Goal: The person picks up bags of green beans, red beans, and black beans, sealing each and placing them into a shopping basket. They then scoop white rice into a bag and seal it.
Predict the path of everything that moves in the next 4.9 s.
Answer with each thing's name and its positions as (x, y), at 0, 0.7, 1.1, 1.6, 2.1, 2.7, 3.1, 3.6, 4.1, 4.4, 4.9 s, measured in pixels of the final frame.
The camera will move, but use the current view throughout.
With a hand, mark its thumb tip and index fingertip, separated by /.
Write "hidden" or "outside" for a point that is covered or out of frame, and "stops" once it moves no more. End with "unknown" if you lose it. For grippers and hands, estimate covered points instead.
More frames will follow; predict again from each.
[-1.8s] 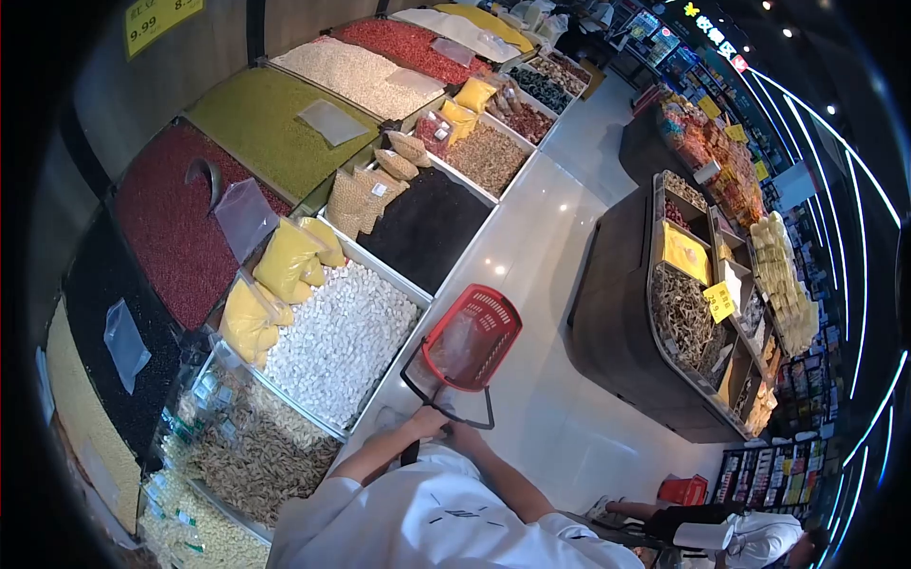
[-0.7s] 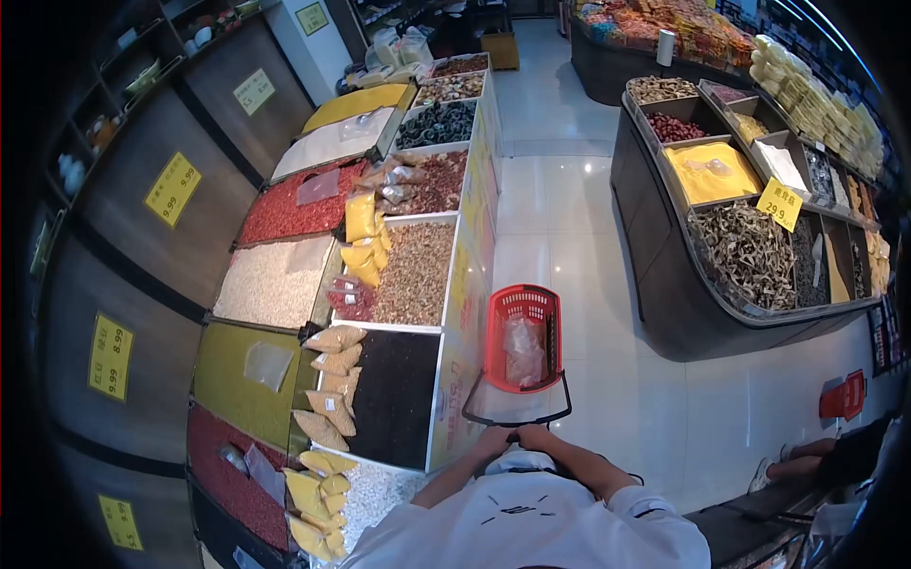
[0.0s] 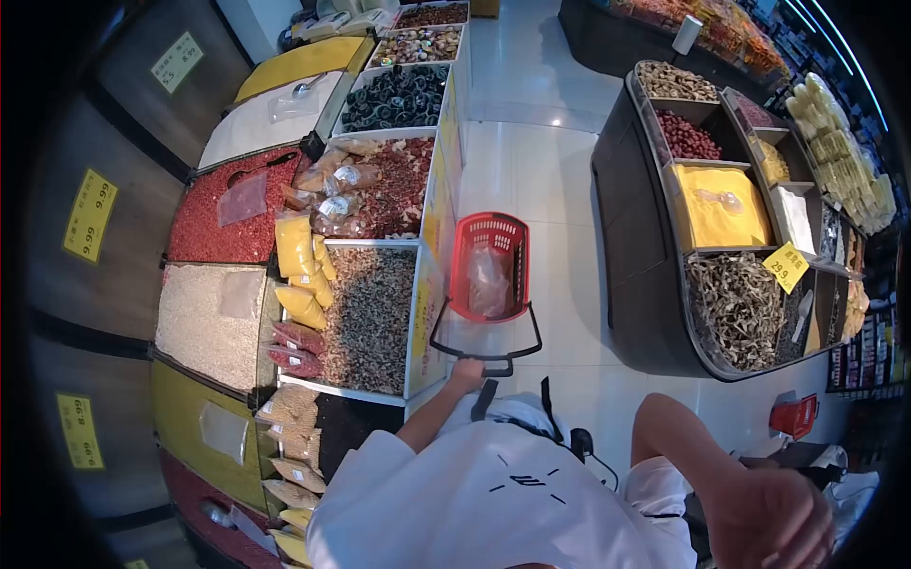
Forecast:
red shopping basket: (490, 269) (523, 145) (519, 100) (474, 68) (464, 63) (472, 36) (473, 42) (463, 52) (460, 47) stops
left hand: (481, 375)/(480, 373) (505, 247)/(505, 245) (507, 197)/(506, 196) (491, 147)/(491, 146) (462, 138)/(459, 139) (447, 121)/(448, 125) (436, 141)/(424, 142) (447, 166)/(427, 161) (445, 160)/(425, 156) (445, 162)/(425, 160) (406, 135)/(394, 133)

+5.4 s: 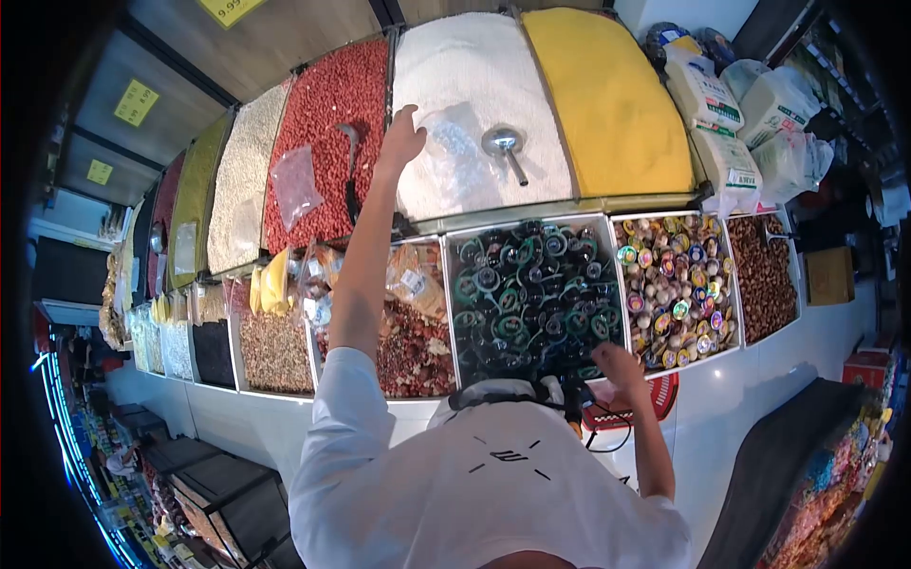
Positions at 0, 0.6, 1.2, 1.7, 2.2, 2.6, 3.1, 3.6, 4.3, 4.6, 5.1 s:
clear zip bag for rice: (453, 139) (439, 172) (470, 317) (395, 357) (415, 374) (429, 367) (468, 339) (456, 347) (434, 331) (417, 329) (391, 261)
metal scoop: (504, 145) (504, 145) (504, 145) (504, 145) (501, 126) (551, 106) (580, 281) (578, 309) (575, 210) (543, 160) (515, 142)
left hand: (419, 126)/(411, 103) (419, 173)/(423, 168) (435, 332)/(432, 324) (368, 371)/(367, 363) (391, 386)/(392, 380) (406, 373)/(408, 367) (440, 349)/(443, 342) (433, 354)/(435, 345) (410, 335)/(412, 327) (390, 337)/(391, 328) (360, 260)/(364, 255)
right hand: (597, 353)/(600, 353) (580, 303)/(583, 296) (494, 314)/(506, 316) (510, 205)/(523, 182) (517, 131)/(519, 128) (581, 184)/(581, 181) (590, 306)/(585, 334) (588, 332)/(577, 357) (592, 224)/(606, 249) (543, 164)/(562, 184) (537, 150)/(543, 177)

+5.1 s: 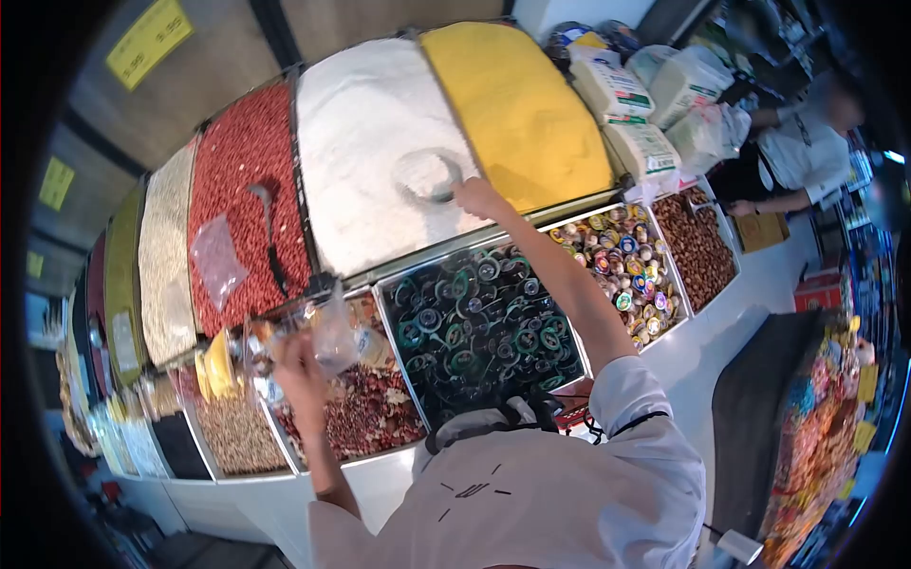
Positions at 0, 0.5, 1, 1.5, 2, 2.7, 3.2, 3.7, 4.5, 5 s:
clear zip bag for rice: (333, 331) (380, 133) (385, 160) (365, 168) (365, 149) (384, 157) (382, 169) (379, 170) (391, 234) (490, 372)
metal scoop: (431, 176) (432, 173) (445, 168) (405, 149) (464, 114) (447, 158) (441, 130) (420, 114) (424, 172) (424, 172)
left hand: (303, 339)/(306, 332) (346, 139)/(345, 143) (377, 146)/(374, 146) (384, 137)/(382, 138) (333, 110)/(328, 114) (349, 134)/(350, 134) (367, 125)/(359, 129) (364, 130)/(355, 135) (369, 210)/(361, 215) (443, 364)/(439, 360)
right hand: (455, 181)/(465, 207) (459, 188)/(466, 197) (470, 170)/(485, 193) (414, 142)/(436, 149) (484, 118)/(512, 121) (466, 162)/(479, 179) (475, 122)/(495, 140) (456, 109)/(478, 111) (421, 212)/(428, 207) (507, 349)/(514, 343)

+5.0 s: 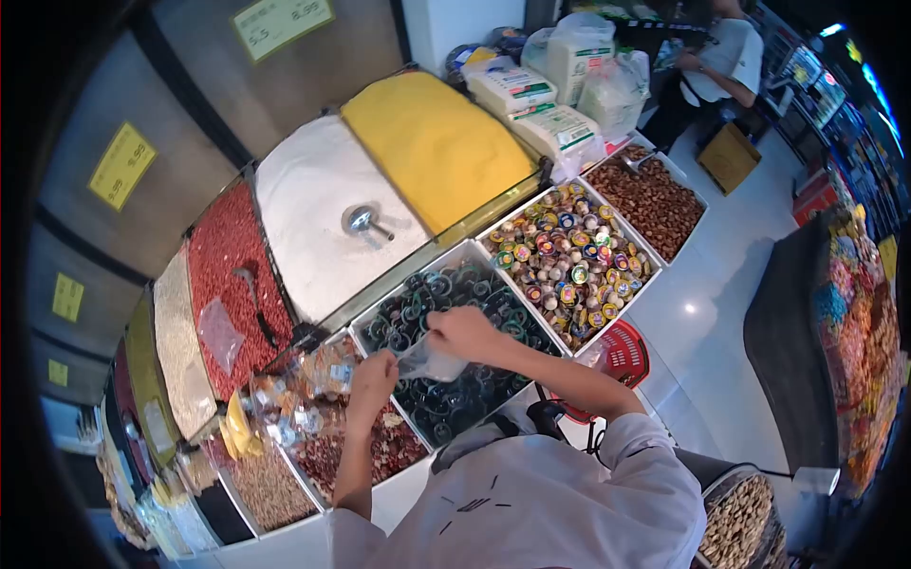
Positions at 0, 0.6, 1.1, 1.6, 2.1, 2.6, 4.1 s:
clear zip bag for rice: (431, 361) (439, 336) (435, 339) (443, 336) (451, 342) (463, 340) (454, 347)
left hand: (393, 365)/(388, 361) (410, 360)/(413, 345) (408, 352)/(406, 352) (418, 341)/(411, 329) (462, 329)/(459, 329) (454, 332)/(453, 331) (444, 340)/(442, 338)
right hand: (434, 335)/(441, 329) (458, 321)/(467, 320) (463, 320)/(462, 316) (472, 319)/(468, 306) (468, 324)/(468, 309) (468, 326)/(468, 313) (459, 331)/(454, 326)

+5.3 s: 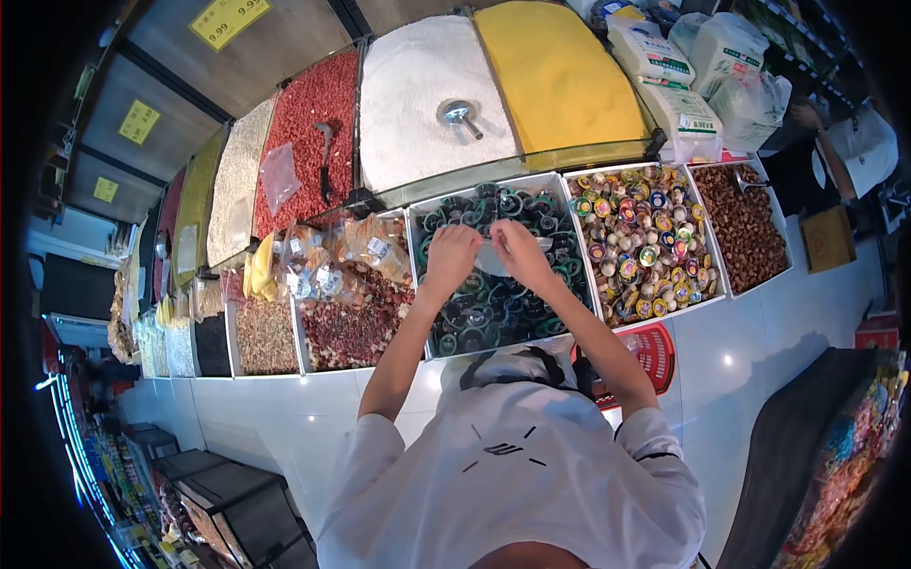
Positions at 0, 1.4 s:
clear zip bag for rice: (492, 257) (505, 243)
left hand: (478, 244)/(478, 242) (475, 223)/(472, 200)
right hand: (497, 242)/(496, 231) (512, 282)/(505, 236)

